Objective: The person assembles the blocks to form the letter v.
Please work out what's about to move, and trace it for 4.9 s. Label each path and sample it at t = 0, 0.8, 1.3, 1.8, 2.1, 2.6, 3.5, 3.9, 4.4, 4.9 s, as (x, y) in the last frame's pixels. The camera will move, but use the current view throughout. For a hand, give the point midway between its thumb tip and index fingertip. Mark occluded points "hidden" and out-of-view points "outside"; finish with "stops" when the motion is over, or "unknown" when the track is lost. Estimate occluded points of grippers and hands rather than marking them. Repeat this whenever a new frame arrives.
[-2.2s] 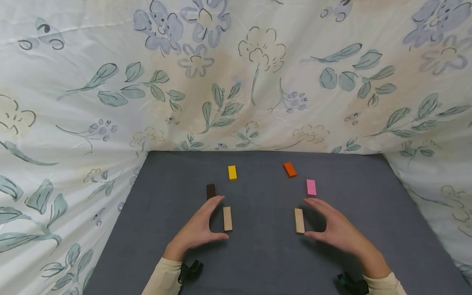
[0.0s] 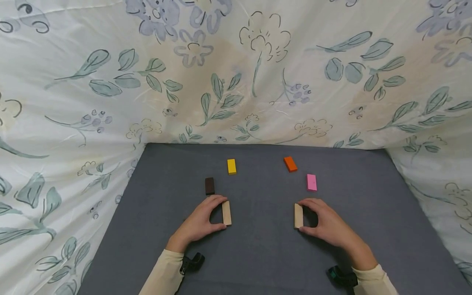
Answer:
plain wooden block: (226, 213) (232, 215) (239, 217) (243, 218) (245, 219) (249, 220) (250, 217) (250, 217) stops
plain wooden block: (299, 216) (291, 216) (285, 216) (277, 218) (274, 218) (268, 219) stops
left hand: (229, 214) (235, 215) (241, 218) (245, 218) unknown
right hand: (300, 217) (294, 218) (287, 219) (280, 221) (276, 221) (270, 221) (267, 222) (267, 222) (269, 218) (304, 196)

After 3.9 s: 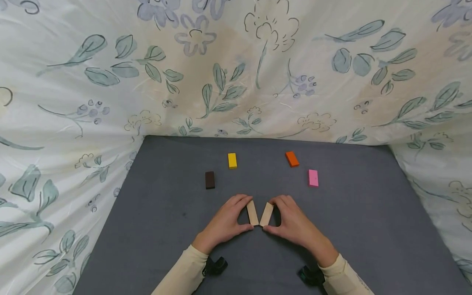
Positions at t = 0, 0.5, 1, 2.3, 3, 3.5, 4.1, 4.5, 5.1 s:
left hand: (255, 213) (258, 217) (270, 246) stops
right hand: (268, 218) (271, 214) (307, 192) (321, 177) (317, 178) (316, 178) (317, 178) (318, 179) (314, 180)

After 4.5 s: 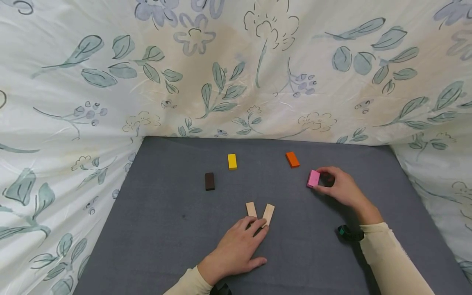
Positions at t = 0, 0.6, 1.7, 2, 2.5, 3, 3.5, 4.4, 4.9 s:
pink block: (313, 179) (309, 180) (301, 177) (299, 177) (301, 180) (298, 183) (292, 184) (285, 187) (281, 188)
right hand: (319, 180) (315, 181) (307, 178) (305, 178) (306, 181) (303, 184) (297, 185) (290, 188) (286, 189)

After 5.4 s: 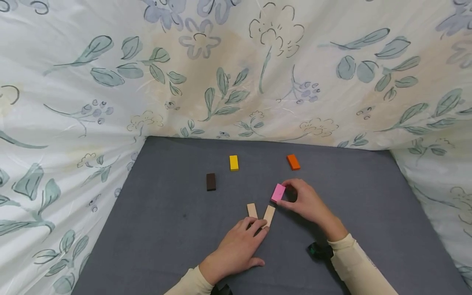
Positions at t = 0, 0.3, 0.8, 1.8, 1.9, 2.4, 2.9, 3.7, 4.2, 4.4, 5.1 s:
right hand: (282, 195) (279, 197) (277, 200) (279, 199) (280, 199) (282, 195) (298, 177) (304, 162) (304, 160) (303, 159) (299, 159)

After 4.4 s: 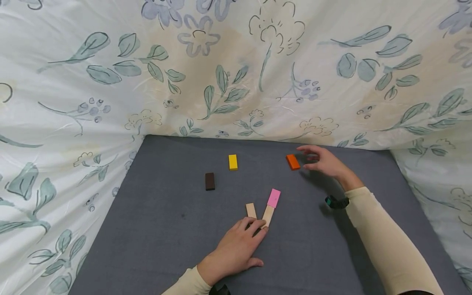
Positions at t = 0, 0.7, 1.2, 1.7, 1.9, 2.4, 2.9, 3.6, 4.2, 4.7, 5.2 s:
orange block: (293, 161) (293, 161) (293, 161) (293, 162) (293, 162) (293, 163) (290, 165) (286, 171) (287, 173) (286, 177) (282, 181)
right hand: (303, 159) (299, 159) (297, 160) (298, 161) (298, 162) (298, 162) (296, 166) (292, 172) (293, 174) (292, 178) (288, 183)

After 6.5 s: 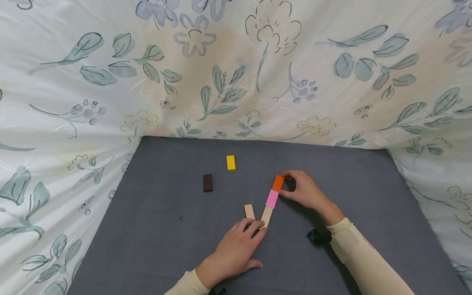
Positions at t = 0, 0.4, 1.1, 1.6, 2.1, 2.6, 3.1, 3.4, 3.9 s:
left hand: (267, 251) (267, 251) (267, 250) (267, 251) (269, 245) (268, 236) (239, 205) (225, 195) (214, 185)
right hand: (283, 185) (283, 185) (284, 184) (285, 182) (286, 180) (290, 181) (296, 186) (295, 192) (287, 203)

